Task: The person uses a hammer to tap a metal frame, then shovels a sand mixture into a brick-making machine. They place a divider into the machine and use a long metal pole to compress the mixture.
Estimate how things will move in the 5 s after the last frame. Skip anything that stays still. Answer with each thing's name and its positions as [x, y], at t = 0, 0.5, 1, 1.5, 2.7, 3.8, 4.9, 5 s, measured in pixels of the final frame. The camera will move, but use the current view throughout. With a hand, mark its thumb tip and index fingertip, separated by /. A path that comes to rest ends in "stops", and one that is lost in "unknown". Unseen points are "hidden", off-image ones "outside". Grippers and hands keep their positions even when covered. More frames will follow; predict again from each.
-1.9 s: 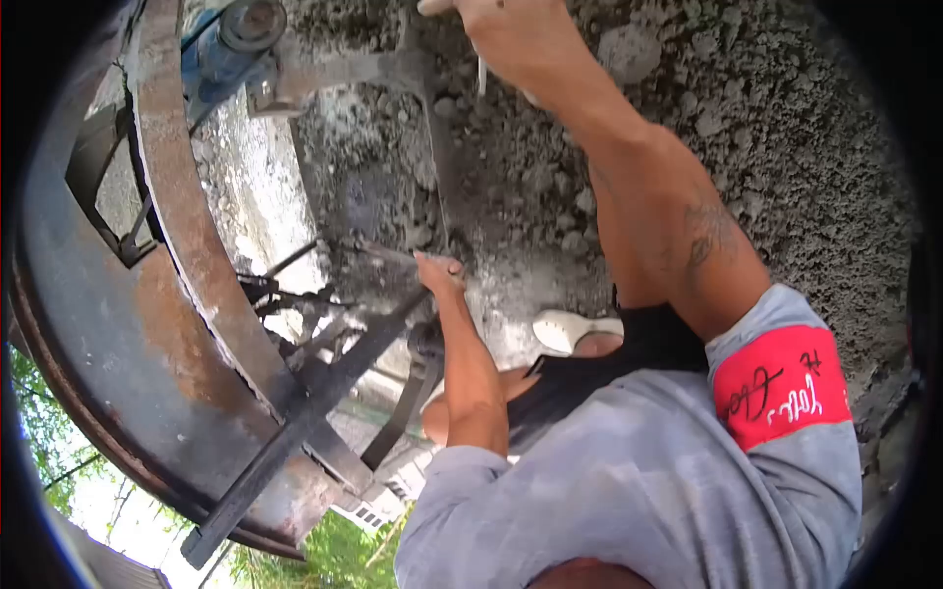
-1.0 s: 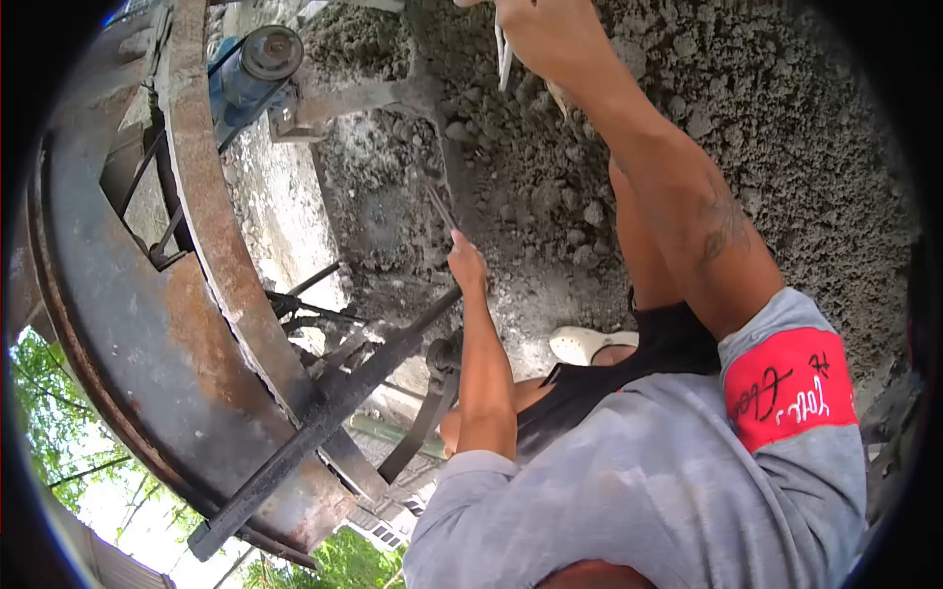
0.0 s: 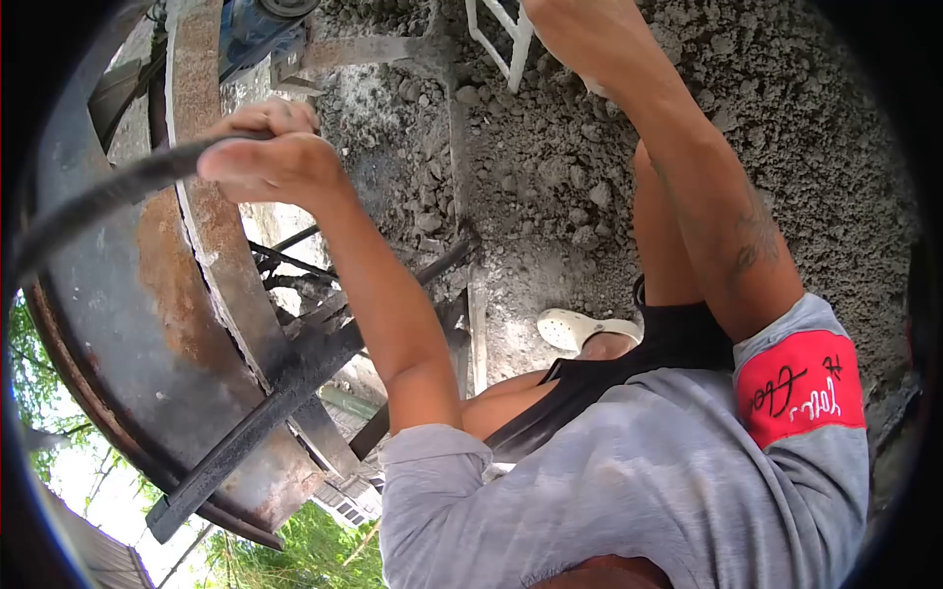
metal claw hammer: [140, 180] [310, 81] [442, 167] [443, 239] [439, 233] [516, 315] [341, 123] [320, 117]
white ladder-shaped divider frame: [504, 32] [522, 24] outside outside [426, 31] [407, 152] [415, 148] [418, 145]
left hand: [249, 160]/[304, 131] [362, 132]/[400, 150] [460, 197]/[471, 215] [462, 245]/[470, 257] [457, 232]/[478, 228] [531, 338]/[537, 354] [357, 167]/[346, 168] [348, 153]/[312, 124]
right hand: outside outside outside outside [427, 22]/[428, 11] [419, 171]/[416, 170] [431, 177]/[426, 172] [433, 175]/[427, 170]

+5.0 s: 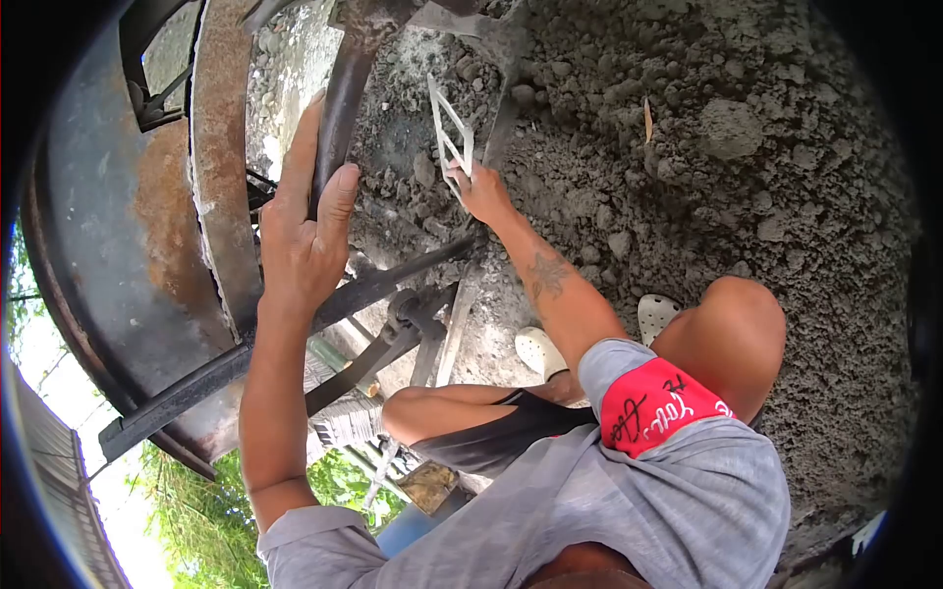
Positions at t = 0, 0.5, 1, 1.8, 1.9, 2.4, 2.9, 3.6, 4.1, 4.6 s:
metal claw hammer: [339, 110] [291, 124] [358, 238] [377, 278] [378, 280] [335, 307] [325, 337] [325, 337] [247, 456] [233, 424]
white ladder-shaped divider frame: [452, 135] [443, 159] [461, 167] [424, 147] [417, 164] [381, 158] [396, 192] [397, 229] stops
left hand: [356, 163]/[330, 113] [314, 151]/[298, 122] [378, 265]/[374, 259] [396, 301]/[396, 292] [395, 301]/[394, 293] [354, 323]/[349, 309] [347, 358]/[340, 342] [337, 356]/[349, 347] [282, 420]/[280, 405] [269, 419]/[270, 399]
right hand: [457, 171]/[453, 163] [449, 191]/[446, 182] [451, 193]/[455, 189] [436, 166]/[431, 160] [433, 179]/[423, 177] [404, 162]/[405, 158] [386, 168]/[403, 175] [393, 203]/[402, 205] stops

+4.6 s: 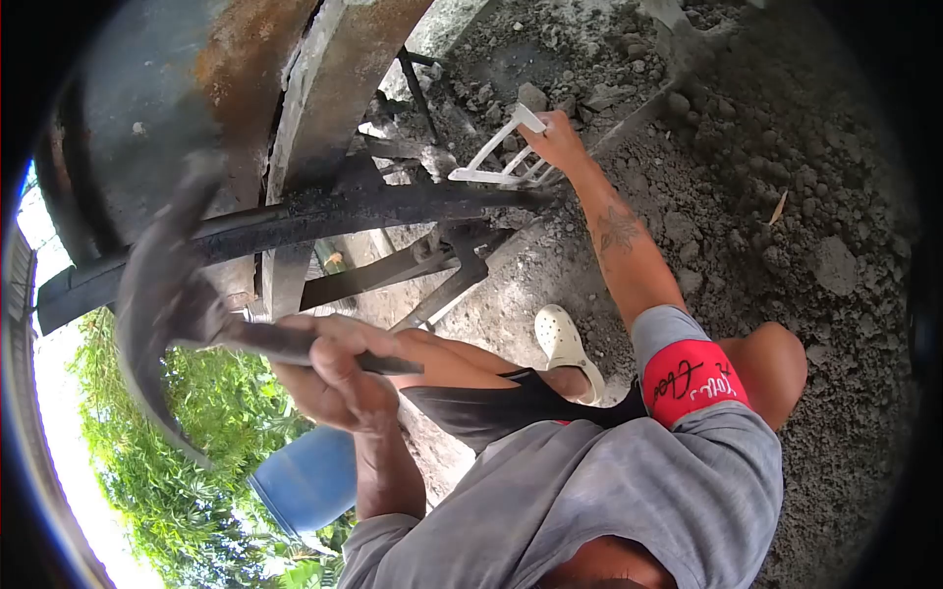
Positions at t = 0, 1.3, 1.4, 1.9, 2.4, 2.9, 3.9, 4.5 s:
metal claw hammer: [258, 340] [413, 268] [284, 342] [247, 437] [380, 323] [376, 295] [383, 250] [358, 243]
white ladder-shaped divider frame: [501, 153] [509, 168] [511, 168] [513, 175] [514, 140] [513, 142] [507, 142] [505, 144]
left hand: [330, 350]/[331, 314] [421, 289]/[441, 302] [327, 358]/[369, 346] [304, 407]/[346, 374] [394, 334]/[424, 345] [392, 313]/[421, 319] [402, 272]/[422, 281] [363, 277]/[390, 280]
right hand: [518, 128]/[524, 136] [518, 137]/[523, 140] [524, 136]/[526, 140] [527, 144]/[523, 143] [535, 114]/[541, 123] [522, 107]/[533, 118] [520, 114]/[532, 126] [516, 122]/[522, 127]

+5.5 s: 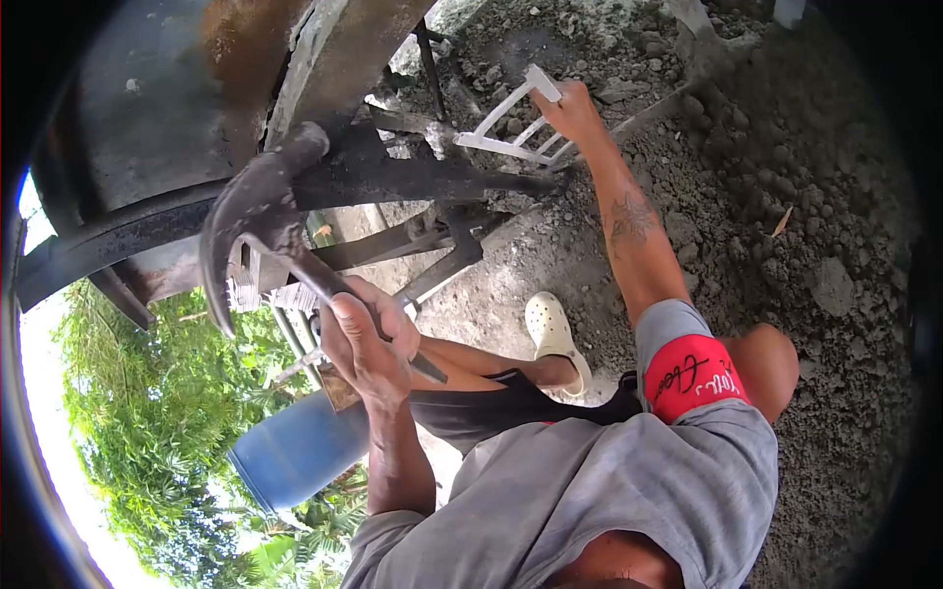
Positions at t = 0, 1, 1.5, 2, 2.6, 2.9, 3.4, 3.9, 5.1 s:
metal claw hammer: [317, 275] [445, 226] [444, 237] [481, 244] [468, 268] [509, 213] [637, 128] [536, 176] [507, 186]
white ladder-shaped divider frame: [516, 125] [534, 127] [528, 142] [524, 145] [611, 83] [609, 94] [610, 121] [644, 97] [599, 88]
left hand: [320, 311]/[367, 304] [423, 277]/[436, 280] [429, 265]/[451, 275] [484, 270]/[486, 295] [471, 290]/[493, 310] [512, 240]/[524, 266] [642, 161]/[613, 184] [546, 214]/[539, 226] [514, 220]/[508, 234]
right hand: [531, 95]/[540, 100] [541, 97]/[555, 109] [537, 112]/[546, 113] [532, 116]/[535, 116] [632, 83]/[618, 94] [614, 87]/[614, 86] [594, 130]/[585, 121] [634, 100]/[620, 94] [597, 87]/[584, 80]

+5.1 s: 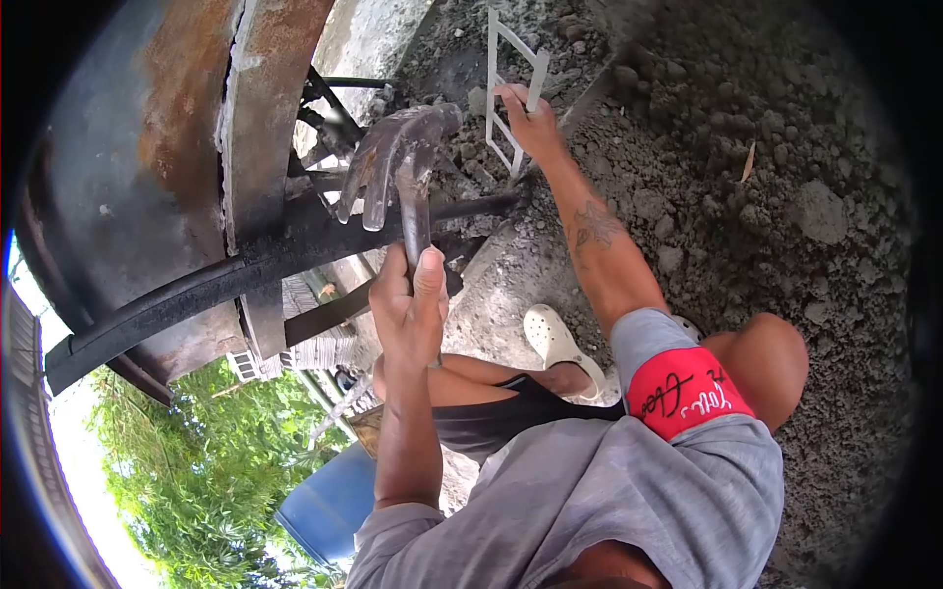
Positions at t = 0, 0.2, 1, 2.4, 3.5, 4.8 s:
metal claw hammer: [415, 221] [452, 248] [530, 178] [485, 274] [457, 278] [489, 275]
white ladder-shaped divider frame: [513, 91] [548, 76] [581, 79] [494, 105] [503, 88] [509, 102]
left hand: [424, 251]/[434, 263] [466, 269]/[461, 280] [545, 191]/[527, 186] [494, 283]/[516, 284] [465, 269]/[482, 279] [497, 280]/[500, 286]
right hand: [510, 91]/[498, 89] [539, 76]/[527, 69] [590, 75]/[574, 73] [485, 103]/[489, 99] [496, 87]/[498, 90] [498, 101]/[496, 101]

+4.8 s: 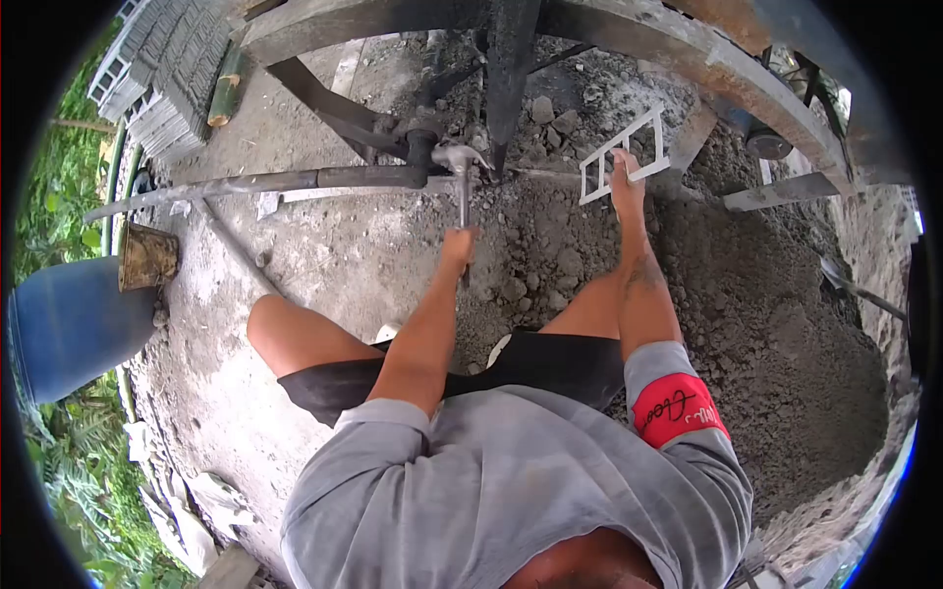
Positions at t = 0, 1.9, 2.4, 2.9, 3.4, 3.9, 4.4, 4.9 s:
metal claw hammer: [464, 203] [436, 160] [239, 92] [442, 163] [455, 196] [441, 169] [285, 77] [463, 186]
left hand: [466, 212]/[462, 217] [460, 176]/[452, 181] [337, 122]/[385, 94] [445, 205]/[454, 229] [458, 226]/[441, 237] [453, 194]/[445, 201] [320, 158]/[388, 148] [459, 211]/[457, 235]

